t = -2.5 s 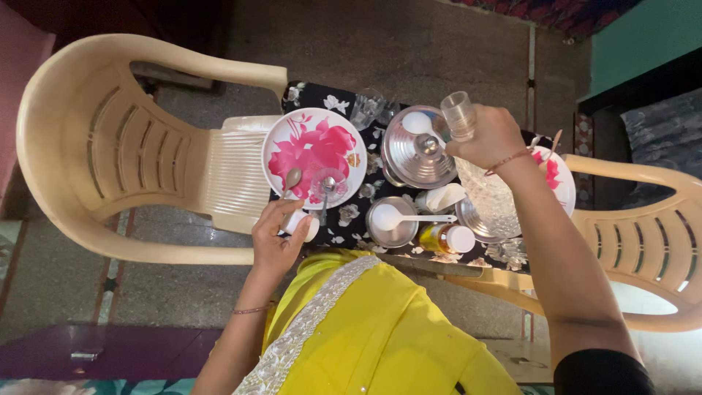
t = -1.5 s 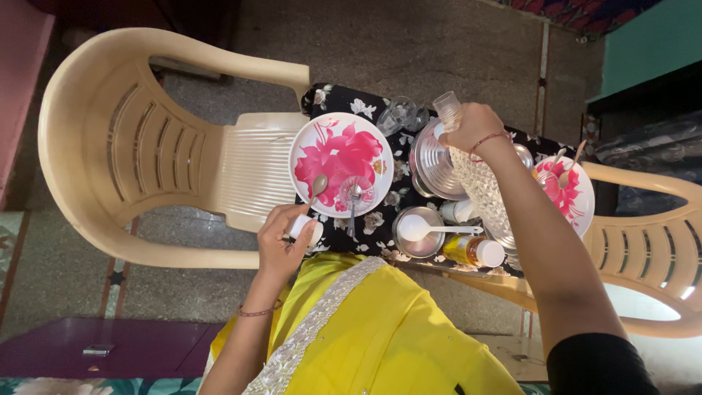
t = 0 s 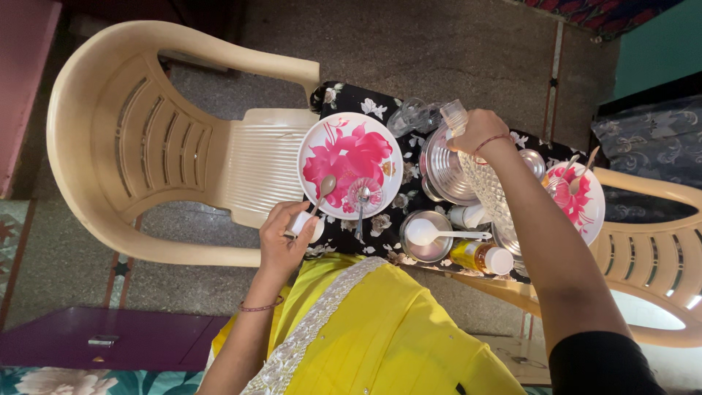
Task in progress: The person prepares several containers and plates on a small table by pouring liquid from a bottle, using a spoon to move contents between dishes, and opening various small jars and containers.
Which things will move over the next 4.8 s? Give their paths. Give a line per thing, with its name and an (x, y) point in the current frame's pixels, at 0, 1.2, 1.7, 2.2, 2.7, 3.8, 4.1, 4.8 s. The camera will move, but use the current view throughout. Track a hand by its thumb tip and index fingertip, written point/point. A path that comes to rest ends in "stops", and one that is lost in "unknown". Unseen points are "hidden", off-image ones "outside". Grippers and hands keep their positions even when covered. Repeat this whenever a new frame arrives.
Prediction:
clear textured water bottle: (483, 179) (486, 181) (487, 182) (488, 181) (488, 179) (492, 176) (493, 176) (522, 164)
right hand: (450, 147)/(467, 132) (455, 150)/(473, 139) (457, 150)/(474, 140) (457, 151)/(474, 139) (458, 149)/(476, 139) (462, 146)/(477, 133) (463, 146)/(478, 131) (500, 114)/(515, 99)

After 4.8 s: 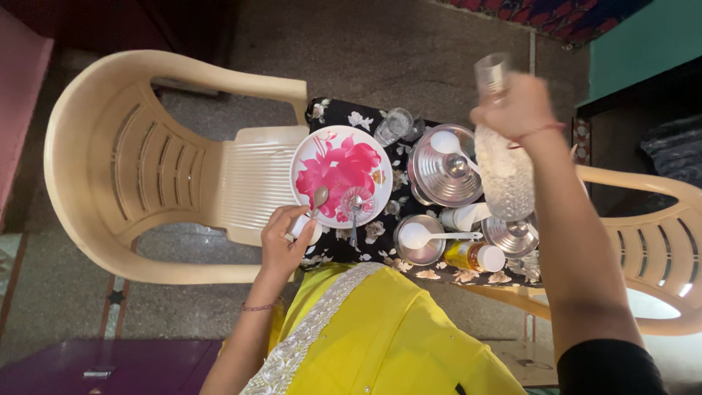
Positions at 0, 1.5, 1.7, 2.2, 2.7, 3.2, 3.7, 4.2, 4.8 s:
clear textured water bottle: (505, 159) hidden hidden hidden outside outside outside outside (455, 350)
white bottle cap: (305, 228) outside outside outside outside outside outside outside outside
left hand: (313, 222)/(305, 207) outside outside outside outside outside/(523, 367) outside/(515, 373) outside/(506, 367) (443, 347)/(429, 301)
right hand: (478, 113)/(492, 98) (481, 387)/(484, 359) outside/(504, 383) outside outside/(528, 390) outside outside outside (480, 378)/(487, 342)

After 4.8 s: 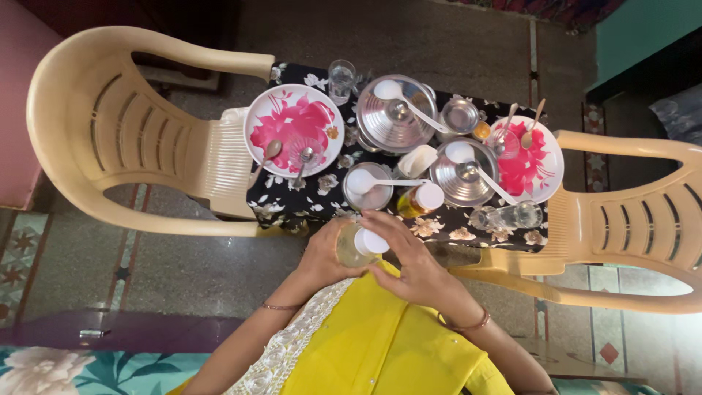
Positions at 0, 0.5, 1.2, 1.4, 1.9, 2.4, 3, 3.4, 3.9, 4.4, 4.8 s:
clear textured water bottle: (354, 246) (324, 196) (322, 176) (322, 172) (324, 171) (333, 177) stops
white bottle cap: (373, 240) (303, 150) (294, 113) (297, 109) (327, 154) (335, 158) stops
shiny steel spoon: (505, 132) (505, 132) (505, 132) (505, 132) (505, 132) (505, 132) (505, 132) (505, 132) (496, 131) (507, 129) (559, 117)
left hand: (369, 268)/(352, 220) (343, 229)/(335, 187) (334, 210)/(332, 167) (332, 213)/(333, 166) (337, 210)/(331, 163) (338, 206)/(316, 166) (340, 212)/(297, 194) (338, 232)/(301, 215) (342, 229)/(308, 210) (334, 235)/(305, 215) (375, 211)/(363, 204)
right hand: (370, 266)/(369, 222) (331, 209)/(338, 178) (324, 188)/(334, 157) (323, 188)/(334, 156) (346, 196)/(361, 161) (475, 160)/(485, 145) (506, 138)/(512, 126) (498, 121)/(503, 111) (487, 122)/(492, 113) (494, 113)/(497, 106) (551, 92)/(552, 93)

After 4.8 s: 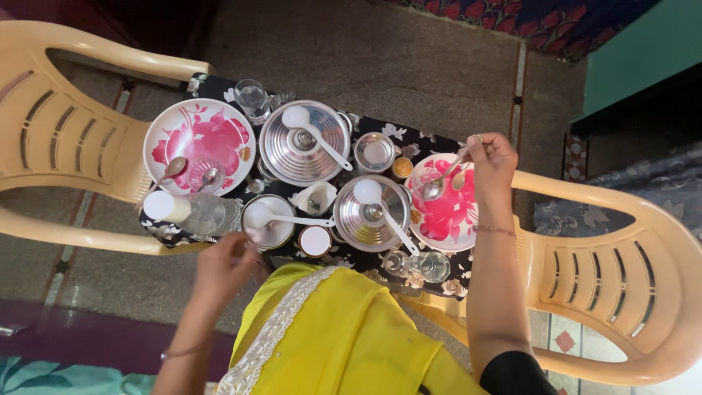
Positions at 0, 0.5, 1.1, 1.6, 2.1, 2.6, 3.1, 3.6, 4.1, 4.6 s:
shiny steel spoon: (444, 177) (369, 211) (302, 232) hidden hidden hidden (323, 300) (328, 284) (396, 277) (448, 272)
left hand: (254, 248)/(247, 237) (356, 238)/(358, 231) (299, 220)/(315, 223) (358, 275)/(352, 272) (339, 279)/(334, 275) (311, 294)/(319, 289) (319, 306)/(314, 310) (316, 289)/(310, 294) (380, 283)/(377, 288) (433, 281)/(430, 288)
right hand: (471, 139)/(472, 141) (416, 183)/(406, 188) (328, 253)/(332, 252) (372, 262)/(368, 258) (386, 281)/(384, 266) (343, 296)/(343, 292) (341, 295)/(340, 294) (392, 288)/(386, 283) (408, 265)/(401, 263) (473, 258)/(453, 255)

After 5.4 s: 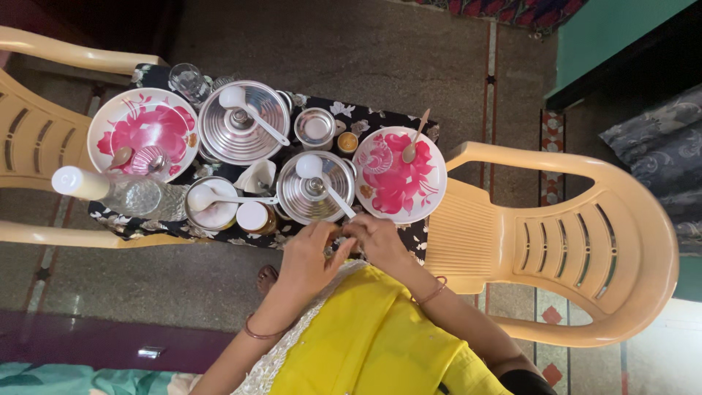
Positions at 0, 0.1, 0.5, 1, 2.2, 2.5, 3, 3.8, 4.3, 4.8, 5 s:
shiny steel spoon: (341, 232) (345, 229) (355, 235) hidden (376, 149) (379, 141) stops
dull bronze-colored spoon: (415, 138) (415, 138) (415, 138) (415, 138) (415, 138) (415, 138) (415, 138) (351, 222) (357, 217) (349, 204) (366, 189)
left hand: (348, 241)/(335, 237) (345, 239)/(337, 228) (342, 241)/(346, 232) (335, 226)/(325, 229) (281, 253)/(275, 253) (285, 250)/(279, 250) (295, 247)/(290, 243) (331, 244)/(321, 244) (343, 238)/(335, 239) (336, 238)/(332, 233) (334, 237)/(333, 227)
right hand: (352, 225)/(346, 229) (353, 234)/(347, 235) (360, 246)/(355, 244) (405, 203)/(401, 203) (386, 129)/(386, 130) (402, 130)/(403, 129) (403, 156)/(412, 160) (369, 217)/(362, 213) (371, 204)/(366, 209) (341, 227)/(333, 225) (368, 202)/(359, 205)

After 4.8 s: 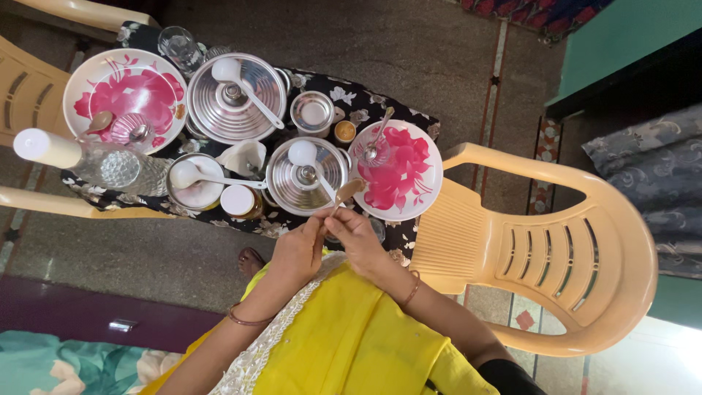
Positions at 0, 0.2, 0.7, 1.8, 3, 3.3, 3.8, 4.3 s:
shiny steel spoon: (377, 137) (377, 137) (377, 137) (377, 137) (377, 137) (395, 125) stops
dull bronze-colored spoon: (341, 200) (361, 185) (430, 149) (425, 147) (442, 138) stops
small ribbed glass bowl: (373, 150) (373, 150) (373, 150) (373, 150) (382, 150) (395, 141) stops
left hand: (324, 232)/(320, 226) (322, 231)/(322, 221) (319, 236)/(318, 223) (298, 239)/(297, 228) (298, 245)/(299, 233) stops
right hand: (331, 220)/(322, 217) (361, 197)/(352, 200) (443, 148)/(438, 147) (433, 142)/(435, 133) (396, 146)/(395, 141) (411, 138)/(410, 132) (411, 135)/(410, 128) (407, 132)/(408, 127)

